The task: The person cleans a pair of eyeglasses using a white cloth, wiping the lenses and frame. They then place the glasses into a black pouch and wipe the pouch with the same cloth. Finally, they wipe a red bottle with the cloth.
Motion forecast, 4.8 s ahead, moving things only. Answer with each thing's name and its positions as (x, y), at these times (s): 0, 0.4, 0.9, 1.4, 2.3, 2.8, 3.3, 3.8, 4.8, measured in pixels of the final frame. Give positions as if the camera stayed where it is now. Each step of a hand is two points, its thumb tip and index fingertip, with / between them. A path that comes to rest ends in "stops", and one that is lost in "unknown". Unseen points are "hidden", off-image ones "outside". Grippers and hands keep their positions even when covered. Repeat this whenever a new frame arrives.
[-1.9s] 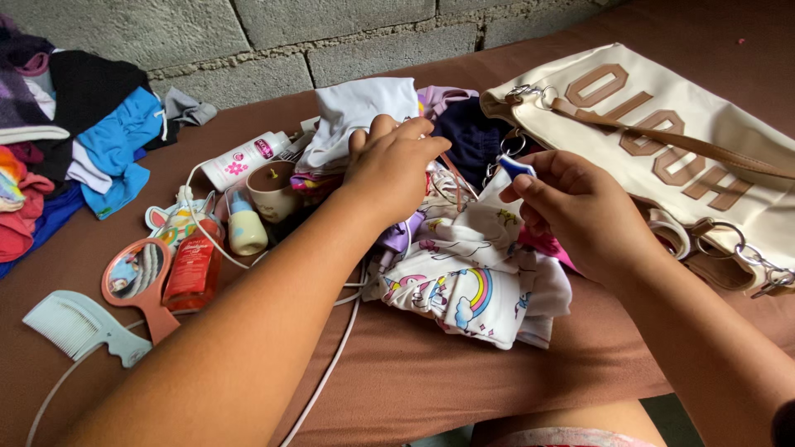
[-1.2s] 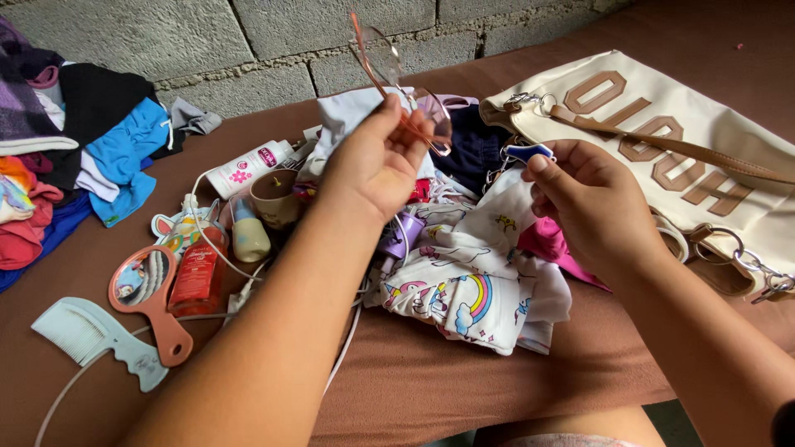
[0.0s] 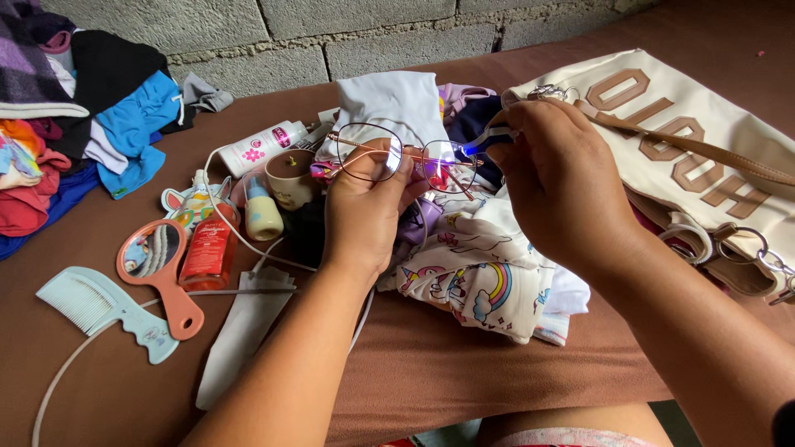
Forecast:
thin metal-framed eyeglasses: (407, 161) (408, 162) (404, 165) (395, 155) (392, 140) (404, 127) (403, 126) (414, 126) (433, 114)
small blue and white keychain light: (487, 142) (483, 162) (493, 171) (500, 155) (523, 134) (525, 153) (526, 151) (524, 150) (554, 114)
left hand: (408, 159)/(410, 150) (408, 160)/(409, 153) (404, 160)/(405, 154) (396, 152)/(397, 149) (385, 143)/(388, 137) (408, 131)/(410, 128) (403, 125)/(405, 122) (421, 132)/(420, 127) (430, 117)/(434, 110)
right hand: (496, 148)/(505, 121) (494, 172)/(501, 143) (500, 181)/(509, 158) (510, 166)/(522, 143) (546, 133)/(533, 159) (545, 149)/(534, 173) (544, 149)/(535, 168) (544, 149)/(536, 170) (584, 106)/(539, 125)

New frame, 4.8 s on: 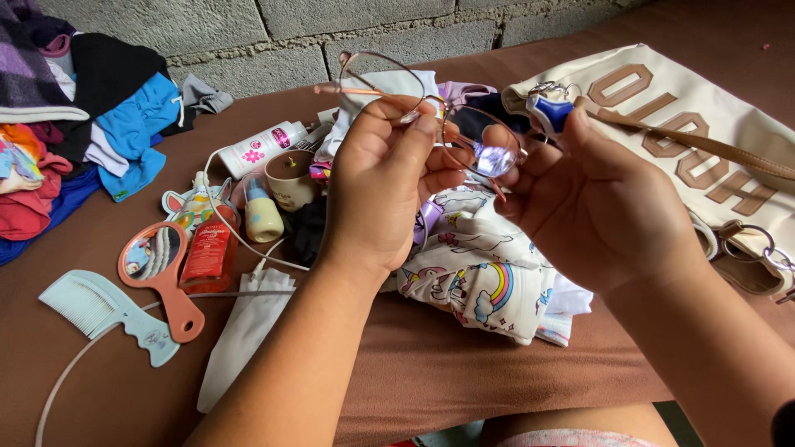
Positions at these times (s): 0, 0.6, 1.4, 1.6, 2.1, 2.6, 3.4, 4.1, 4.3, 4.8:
thin metal-framed eyeglasses: (429, 114) (437, 101) (408, 108) (415, 113) (419, 125) (405, 119) (408, 122) (436, 133) (441, 136) (424, 119)
small blue and white keychain light: (550, 113) (535, 125) (530, 124) (523, 122) (504, 139) (555, 139) (561, 165) stops
left hand: (426, 117)/(429, 110) (438, 101)/(445, 106) (411, 107)/(414, 103) (415, 111)/(421, 106) (421, 132)/(424, 120) (404, 115)/(411, 115) (407, 118)/(402, 119) (430, 138)/(435, 125) (433, 140)/(439, 120) (421, 125)/(427, 111)
right hand: (581, 105)/(535, 124) (565, 119)/(528, 138) (540, 143)/(555, 109) (532, 134)/(548, 114) (513, 153)/(523, 121) (560, 148)/(553, 142) (580, 166)/(566, 181) stops

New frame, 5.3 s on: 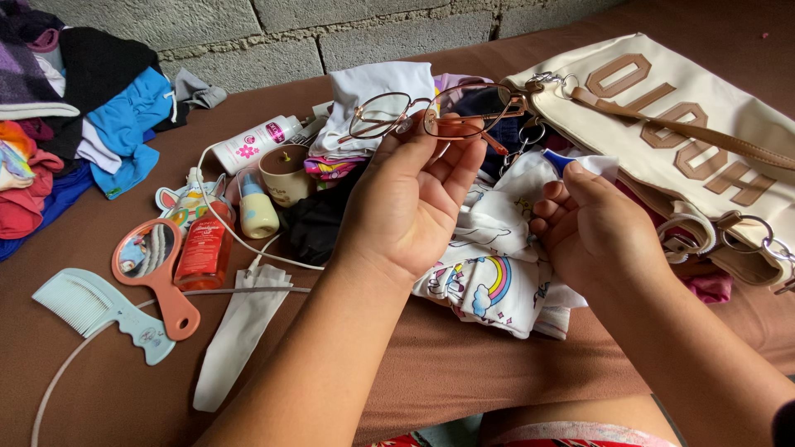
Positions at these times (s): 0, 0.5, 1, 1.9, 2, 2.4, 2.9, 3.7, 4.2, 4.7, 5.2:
thin metal-framed eyeglasses: (432, 115) (425, 108) (416, 140) (433, 138) (436, 136) (434, 147) (423, 157) (418, 152) (431, 155) (438, 156) (447, 154)
small blue and white keychain light: (558, 160) (557, 160) (555, 159) (524, 145) (523, 143) (537, 143) (521, 157) (527, 150) (521, 144) (515, 148) (510, 150)
left hand: (430, 130)/(437, 121) (421, 116)/(425, 113) (414, 146)/(415, 152) (446, 146)/(445, 158) (447, 148)/(446, 159) (438, 158)/(441, 161) (425, 152)/(427, 153) (416, 151)/(419, 152) (431, 152)/(435, 153) (441, 152)/(446, 150) (447, 150)/(454, 149)
right hand: (578, 162)/(560, 173) (576, 161)/(559, 173) (571, 160)/(558, 171) (529, 156)/(541, 133) (529, 157)/(542, 135) (548, 151)/(563, 133) (528, 166)/(542, 147) (535, 161)/(546, 136) (527, 157)/(542, 133) (521, 161)/(534, 138) (520, 164)/(536, 141)

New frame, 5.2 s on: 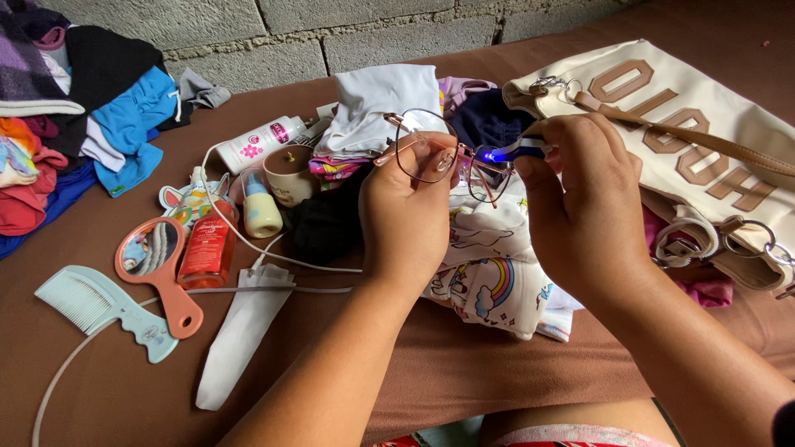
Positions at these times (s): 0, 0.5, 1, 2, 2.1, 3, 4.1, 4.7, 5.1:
thin metal-framed eyeglasses: (452, 155) (447, 153) (414, 147) (416, 141) (414, 142) (395, 142) (372, 145) (388, 145) (412, 141)
small blue and white keychain light: (515, 151) (524, 155) (556, 150) (564, 165) (563, 165) (531, 162) (495, 177) stops
white cleaning cloth: hidden hidden (604, 167) (604, 167) (604, 167) (604, 167) (604, 167) (560, 173) (604, 143)
left hand: (452, 151)/(459, 150) (445, 146)/(455, 144) (411, 148)/(413, 145) (410, 140)/(411, 137) (411, 141)/(410, 137) (393, 144)/(393, 140) (371, 142)/(371, 143) (383, 149)/(385, 151) (409, 147)/(411, 151)
right hand: (526, 166)/(542, 143) (531, 169)/(546, 146) (577, 152)/(555, 169) (584, 164)/(565, 182) (583, 165)/(565, 182) (539, 166)/(531, 162) (613, 129)/(610, 110) (598, 152)/(596, 154) (686, 98)/(643, 81)

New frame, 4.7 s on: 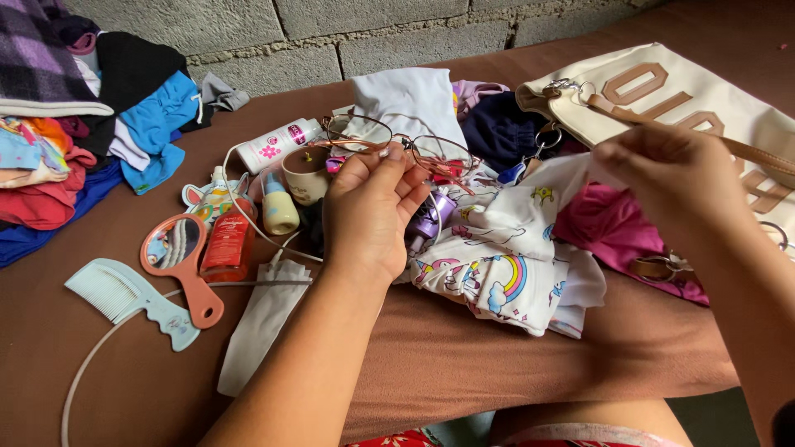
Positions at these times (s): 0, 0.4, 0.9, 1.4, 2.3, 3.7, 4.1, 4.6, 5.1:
thin metal-framed eyeglasses: (400, 147) (424, 142) (444, 140) (479, 159) (510, 143) hidden hidden hidden hidden
small blue and white keychain light: (512, 171) (512, 171) (512, 171) (512, 171) (512, 171) (512, 171) (512, 171) (508, 149) (503, 125)
white cleaning cloth: (569, 174) (612, 144) (519, 170) (617, 189) hidden (613, 158) stops
black drawstring pouch: (338, 211) (338, 211) (338, 211) (338, 211) (403, 168) (472, 205) (440, 192) stops
left hand: (395, 150)/(397, 152) (421, 147)/(422, 152) (460, 153)/(463, 162) (474, 171)/(479, 175) (420, 180)/(386, 180) (470, 162)/(471, 173) (417, 163)/(420, 167) (420, 155)/(424, 160) (428, 145)/(430, 151)
right hand: (606, 155)/(605, 157) (693, 101)/(650, 85) (535, 146)/(546, 113) (632, 139)/(629, 122) (582, 140)/(554, 144) (485, 179)/(476, 198) (570, 110)/(564, 94) (500, 195)/(477, 184) (527, 125)/(515, 113)

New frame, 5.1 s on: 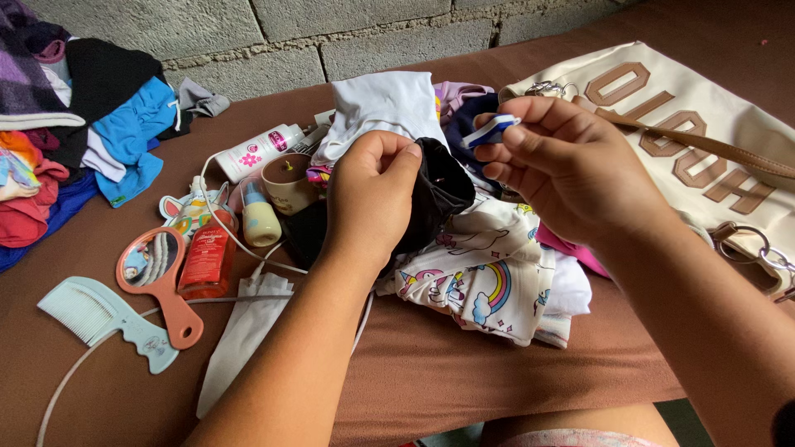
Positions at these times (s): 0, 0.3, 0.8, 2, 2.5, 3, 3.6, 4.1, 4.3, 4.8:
small blue and white keychain light: (491, 130) (444, 149) hidden hidden hidden hidden hidden hidden hidden hidden
white cleaning cloth: (604, 167) (604, 167) (604, 167) (604, 167) (604, 167) (604, 167) (604, 167) (578, 188) (587, 180) (488, 157)
black drawstring pouch: (431, 196) (423, 202) (426, 201) (394, 197) (391, 201) (401, 203) (424, 196) (398, 191) (429, 196) (502, 303)
left hand: (415, 150)/(417, 156) (414, 147)/(412, 155) (415, 144)/(419, 149) (366, 115)/(378, 113) (313, 109)/(319, 110) (305, 107)/(310, 118) (472, 197)/(454, 139) (421, 104)/(416, 112) (419, 59)/(429, 84) (440, 177)/(468, 179)
right hand: (516, 129)/(503, 117) (447, 162)/(450, 141) (457, 160)/(443, 146) (440, 188)/(443, 156) (489, 169)/(487, 181) (552, 175)/(544, 190) (583, 118)/(572, 137) (598, 221)/(572, 193) (591, 182)/(587, 167) (477, 218)/(459, 174)

